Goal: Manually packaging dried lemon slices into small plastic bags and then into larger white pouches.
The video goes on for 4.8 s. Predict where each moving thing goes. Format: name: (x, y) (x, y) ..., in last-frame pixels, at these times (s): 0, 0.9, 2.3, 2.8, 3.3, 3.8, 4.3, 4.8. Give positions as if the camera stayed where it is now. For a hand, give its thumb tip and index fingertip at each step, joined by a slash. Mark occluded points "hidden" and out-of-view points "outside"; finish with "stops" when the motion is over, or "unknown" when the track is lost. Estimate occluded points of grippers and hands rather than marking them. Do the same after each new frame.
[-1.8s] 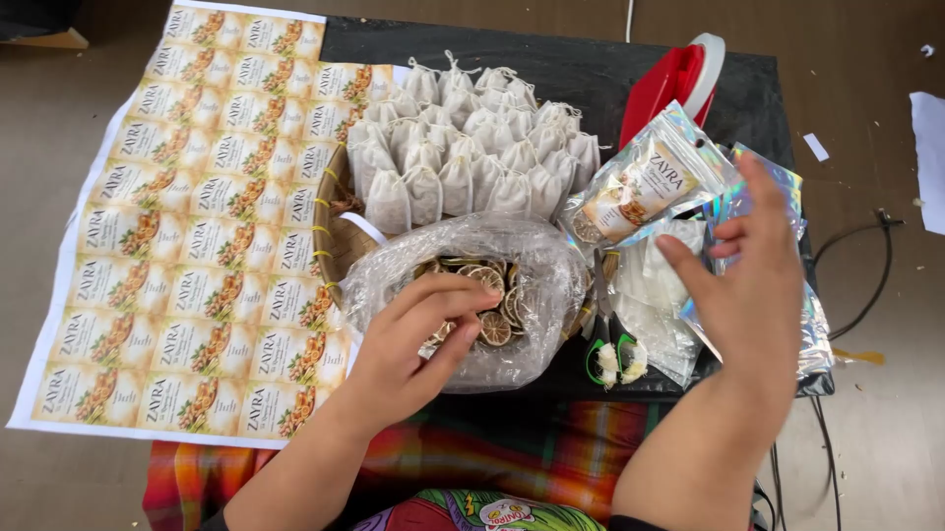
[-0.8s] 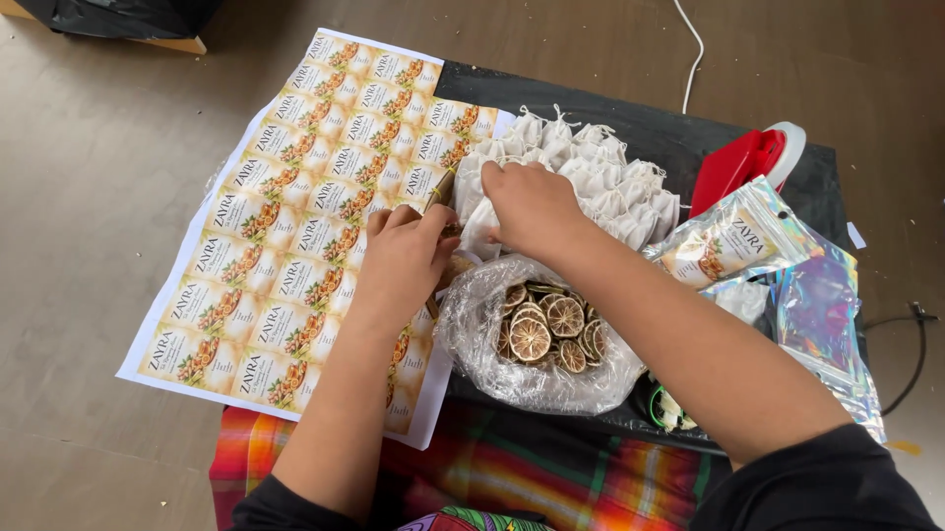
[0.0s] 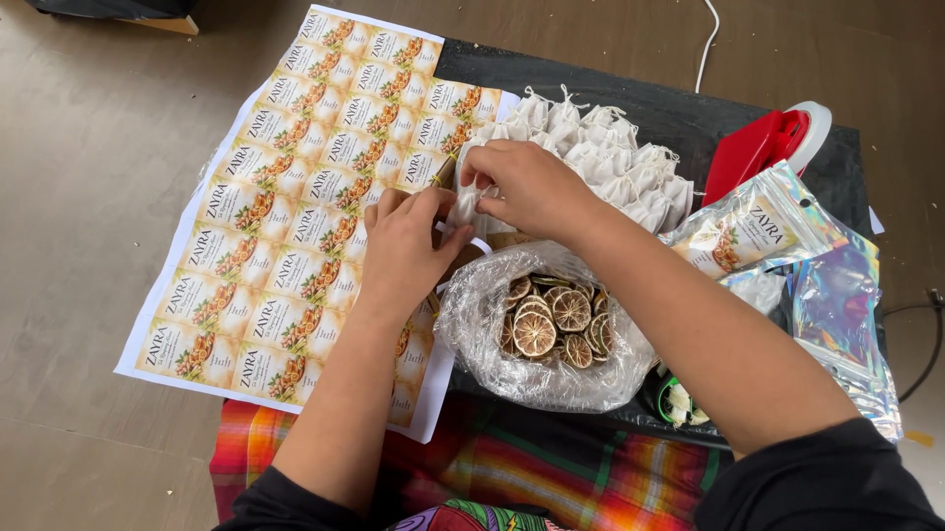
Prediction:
white drawstring tea sachet: (465, 199) (471, 211) (471, 211) (472, 213) stops
white drawstring tea sachet: hidden (649, 215) (557, 177) (500, 215) (506, 204) (510, 216) (517, 207) (545, 215)
left hand: (468, 234)/(451, 206) (458, 223)/(440, 214) (468, 213)/(457, 200) (444, 227)/(463, 214) (464, 227)/(468, 191) (479, 236)/(471, 224) (487, 247)/(493, 220) (482, 247)/(485, 213)
right hand: (483, 207)/(471, 185) (647, 236)/(661, 186) (584, 173)/(588, 162) (514, 205)/(518, 188) (526, 194)/(518, 176) (524, 209)/(520, 186) (525, 231)/(522, 197) (555, 218)/(540, 198)

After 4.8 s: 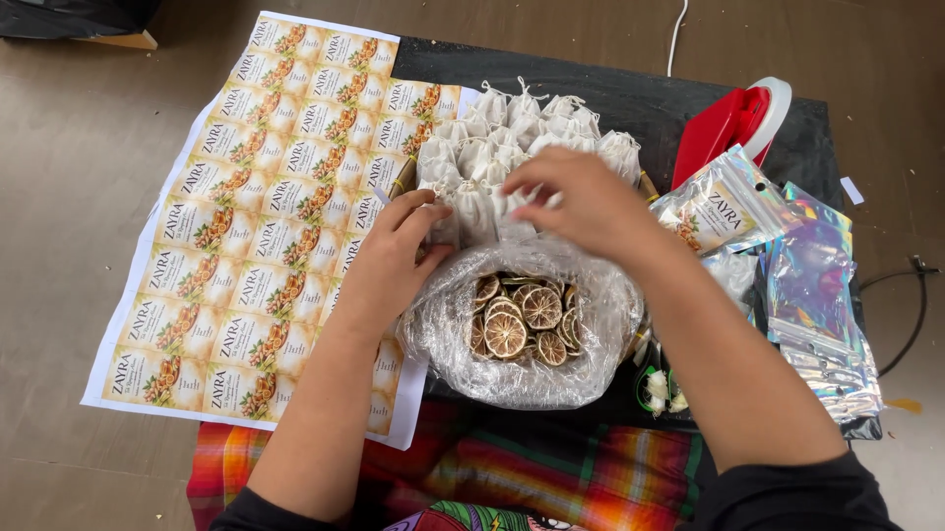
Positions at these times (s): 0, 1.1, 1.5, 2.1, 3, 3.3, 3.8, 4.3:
filled holographic ZAYRA pouch: (713, 211) (673, 207) (667, 195) (681, 181) (670, 189) stops
left hand: (448, 249)/(447, 214) (448, 247)/(451, 217) (445, 245)/(452, 213) (438, 224)/(436, 210) (509, 296)/(523, 283) (541, 314)/(555, 301) (575, 331)/(585, 317) (671, 366)/(674, 361)
right hand: (517, 215)/(501, 195) (671, 243)/(702, 137) (670, 230)/(680, 141) (626, 239)/(639, 184) (674, 371)/(698, 350) (646, 386)/(678, 343) (645, 375)/(675, 339) (783, 337)/(772, 322)

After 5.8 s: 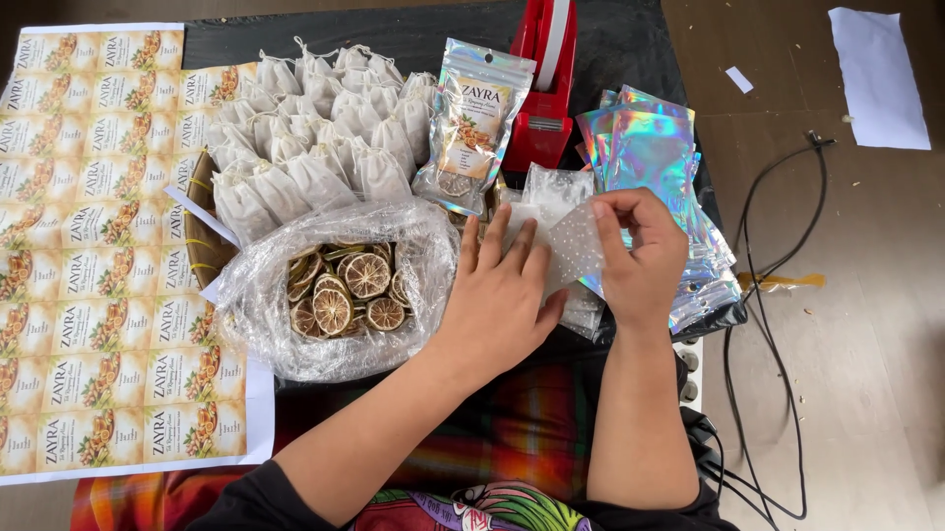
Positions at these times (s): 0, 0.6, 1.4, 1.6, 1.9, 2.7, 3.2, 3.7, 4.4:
small clear dotted plastic bag: (571, 243) (550, 259) (308, 273) (287, 265) (302, 255) (298, 302) (293, 312) (291, 307) (246, 304)
left hand: (565, 294)/(541, 251) (544, 319)/(508, 204) (260, 286)/(271, 236) (239, 276)/(246, 235) (249, 274)/(254, 228) (312, 313)/(301, 331) (298, 320)/(298, 332) (297, 313)/(295, 325) (234, 292)/(220, 303)
right hand: (600, 202)/(594, 203) (555, 225)/(578, 215) (369, 264)/(371, 198) (339, 248)/(335, 176) (374, 237)/(380, 198) (355, 299)/(351, 278) (471, 249)/(468, 229) (479, 293)/(471, 285) (478, 287)/(471, 289)

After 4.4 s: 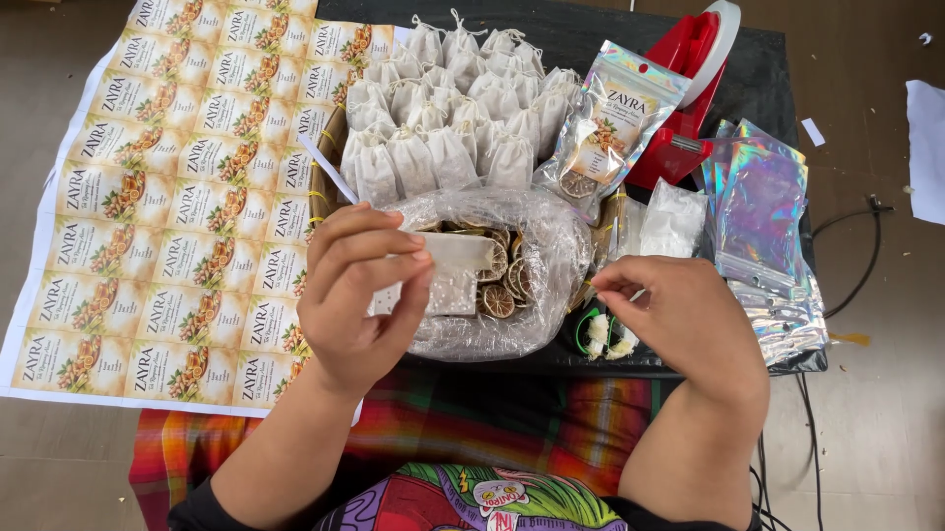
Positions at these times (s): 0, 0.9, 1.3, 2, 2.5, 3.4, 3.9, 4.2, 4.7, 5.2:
small clear dotted plastic bag: (440, 273) (214, 170) (216, 169) (204, 168) (408, 265) (441, 270) (471, 261) (482, 257) stops
L-shaped white paper scrap: (329, 173) (329, 173) (322, 162) (421, 165) (678, 277) (517, 366) stops
left hand: (426, 259)/(420, 268) (186, 171)/(192, 172) (182, 169)/(189, 169) (166, 175)/(176, 178) (353, 237)/(349, 225) (408, 241)/(418, 226) (451, 259)/(466, 220) (461, 256)/(471, 215) (516, 300)/(493, 230) (511, 285)/(494, 218)
right hand: (607, 293)/(595, 293) (348, 212)/(346, 220) (324, 251)/(340, 242) (475, 188)/(488, 166) (704, 327)/(711, 324) (616, 337)/(579, 334) (480, 265)/(467, 215) (507, 253)/(496, 221) (518, 271)/(509, 215) (509, 270)/(547, 221)

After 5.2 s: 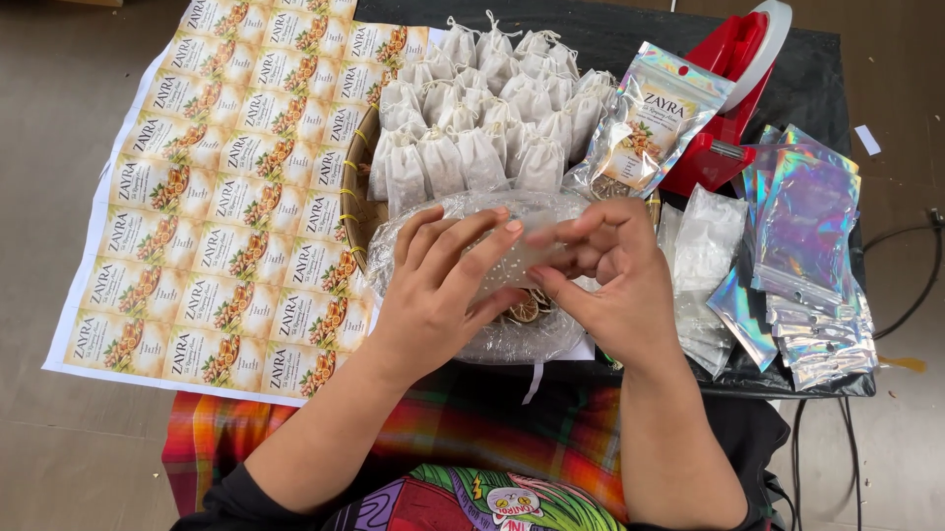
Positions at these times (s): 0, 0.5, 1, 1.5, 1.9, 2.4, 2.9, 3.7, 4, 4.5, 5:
small clear dotted plastic bag: (514, 258) (505, 257) (513, 242) (514, 253) (511, 245) (520, 260) (525, 262) (509, 283) (509, 284) (502, 269) (490, 260)
left hand: (534, 288)/(520, 220) (524, 277)/(524, 237) (480, 246)/(487, 253) (469, 242)/(472, 254) (468, 240)/(471, 248) (475, 250)/(493, 242) (486, 255)/(504, 234) (501, 335)/(508, 249) (506, 341)/(513, 253) (503, 312)/(503, 242) (496, 303)/(487, 228)
right hand: (533, 273)/(574, 224) (503, 280)/(519, 260) (529, 246)/(530, 247) (516, 257)/(516, 264) (510, 269)/(506, 262) (505, 273)/(504, 271) (527, 273)/(514, 273) (515, 316)/(484, 298) (508, 313)/(485, 299) (515, 299)/(502, 295) (513, 294)/(506, 284)

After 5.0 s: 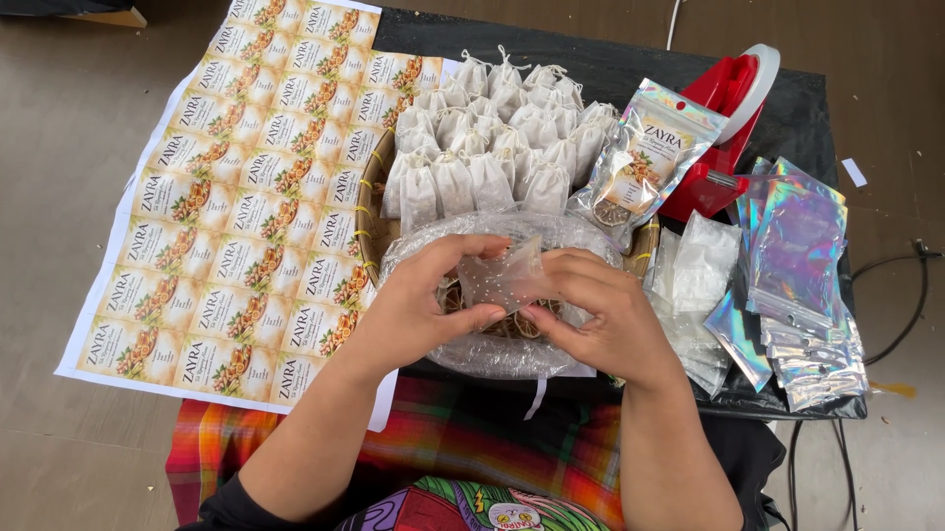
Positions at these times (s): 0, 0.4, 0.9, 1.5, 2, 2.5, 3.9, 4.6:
small clear dotted plastic bag: (502, 276) (492, 263) (497, 258) (498, 254) (500, 254) (501, 256) (520, 266) (521, 274)
white drawstring tea sachet: (595, 137) (595, 137) (592, 133) (590, 133) (642, 117) (738, 87) (551, 262) (547, 272)
left hand: (506, 316)/(499, 246) (500, 301)/(493, 232) (503, 297)/(494, 234) (504, 294)/(495, 234) (508, 293)/(497, 235) (504, 291)/(502, 235) (518, 292)/(518, 237) (526, 298)/(527, 243)
right hand: (523, 308)/(517, 298) (572, 262)/(569, 244) (618, 137)/(611, 112) (609, 129)/(613, 116) (663, 122)/(682, 111) (763, 99)/(816, 53) (586, 280)/(554, 274) (545, 290)/(548, 274)

